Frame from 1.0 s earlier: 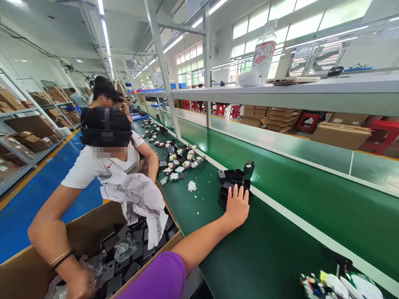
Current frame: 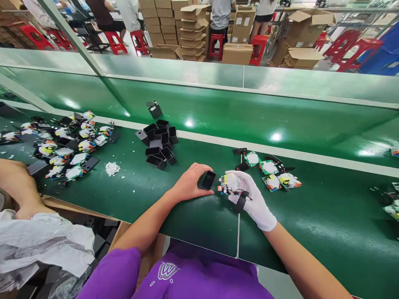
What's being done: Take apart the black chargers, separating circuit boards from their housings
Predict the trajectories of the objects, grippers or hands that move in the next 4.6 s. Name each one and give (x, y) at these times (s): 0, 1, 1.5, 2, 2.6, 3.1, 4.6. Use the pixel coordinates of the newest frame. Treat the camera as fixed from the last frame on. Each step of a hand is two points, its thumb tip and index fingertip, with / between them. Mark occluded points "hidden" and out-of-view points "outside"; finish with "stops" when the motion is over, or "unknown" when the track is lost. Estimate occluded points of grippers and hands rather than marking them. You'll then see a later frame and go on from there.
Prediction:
black charger housing: (208, 180) (209, 187) (209, 202) (204, 186) (215, 189) (212, 182) (215, 189)
circuit board with black plug cap: (229, 184) (230, 190) (223, 198) (217, 184) (229, 182) (227, 183) (226, 191)
left hand: (212, 191)/(212, 174) (211, 196)/(215, 173) (221, 209)/(226, 195) (216, 190)/(216, 180) (224, 189)/(224, 173) (217, 191)/(219, 171) (218, 198)/(224, 179)
right hand: (228, 195)/(230, 174) (232, 203)/(231, 177) (223, 211)/(219, 186) (221, 203)/(214, 179) (221, 188)/(228, 170) (221, 193)/(227, 170) (222, 199)/(223, 178)

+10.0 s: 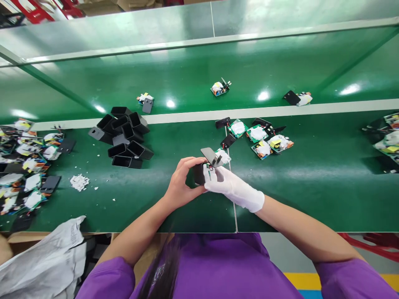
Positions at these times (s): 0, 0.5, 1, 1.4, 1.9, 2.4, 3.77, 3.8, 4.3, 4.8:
black charger housing: (199, 174) (208, 173) (210, 170) (210, 170) (210, 170) (209, 167) (191, 170) (191, 170) (189, 172) (199, 169)
circuit board with black plug cap: (209, 173) (205, 175) (204, 173) (203, 170) (202, 171) (203, 168) hidden hidden hidden (200, 168)
left hand: (209, 182)/(204, 162) (204, 179)/(203, 159) (202, 175)/(201, 158) (202, 170)/(201, 156) (202, 172)/(204, 158) (201, 168)/(203, 151) (187, 163)/(207, 175) (188, 163)/(206, 175) (192, 164)/(204, 174) (199, 173)/(201, 152)
right hand: (201, 184)/(203, 174) (196, 186)/(197, 156) (199, 180)/(198, 154) (199, 177)/(198, 153) (201, 175)/(196, 156) (201, 171)/(197, 150) (197, 182)/(189, 163) (197, 182)/(189, 163) (198, 182)/(190, 170) (200, 176)/(198, 154)

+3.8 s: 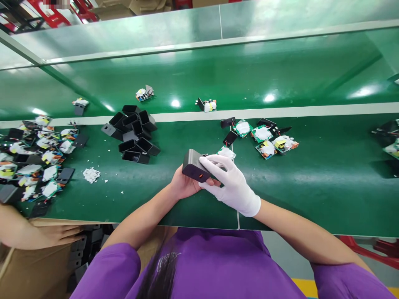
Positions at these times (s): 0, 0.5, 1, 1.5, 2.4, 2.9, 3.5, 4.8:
circuit board with black plug cap: hidden hidden (205, 165) (203, 170) (204, 173) (203, 170) (203, 170) (200, 165)
left hand: (193, 159)/(211, 172) (197, 160)/(209, 171) (204, 169)/(206, 150) (209, 185)/(207, 155) (207, 178)/(206, 157) (208, 179)/(204, 155) stops
right hand: (201, 178)/(195, 160) (203, 178)/(196, 166) (205, 173)/(203, 151) (209, 176)/(202, 170) (214, 173)/(209, 181) (213, 174)/(206, 179) (218, 170)/(209, 178) (220, 172)/(198, 175)

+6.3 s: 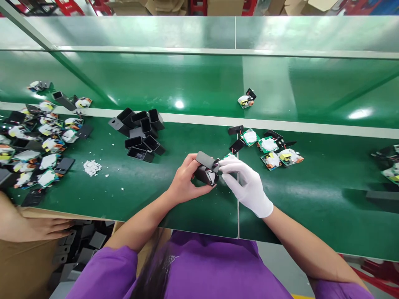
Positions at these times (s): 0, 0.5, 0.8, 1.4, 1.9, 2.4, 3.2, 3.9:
black charger housing: (205, 175) (209, 179) (219, 176) (199, 171) (178, 171) (173, 174) (195, 85) (140, 83)
circuit board with black plug cap: (211, 176) (215, 179) (216, 175) (194, 168) (175, 167) (172, 167) (194, 81) (140, 77)
black charger housing: (382, 199) (382, 199) (382, 199) (382, 199) (382, 199) (382, 199) (382, 199) outside
left hand: (212, 180)/(211, 162) (217, 191)/(216, 166) (217, 189)/(216, 168) (186, 156)/(193, 154) (174, 153)/(183, 145) (201, 166)/(199, 152) (192, 148)/(194, 149) (201, 165)/(199, 161)
right hand: (224, 173)/(221, 172) (214, 179)/(219, 168) (212, 182)/(209, 161) (204, 165)/(203, 153) (199, 160)/(201, 148) (188, 162)/(198, 136) (215, 95)/(222, 81) (387, 188)/outside

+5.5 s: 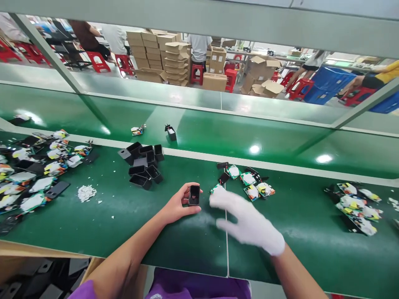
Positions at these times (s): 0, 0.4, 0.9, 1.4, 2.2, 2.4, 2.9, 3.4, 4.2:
black charger housing: (195, 195) (195, 201) (184, 208) (190, 211) (196, 209) stops
circuit board with black plug cap: (218, 192) (219, 192) (203, 200) (207, 200) (209, 210) (205, 211) (204, 211) (203, 212) (206, 207)
left hand: (200, 209)/(198, 189) (199, 216)/(202, 196) (171, 203)/(194, 201) (179, 218)/(200, 205) (206, 225)/(203, 197) stops

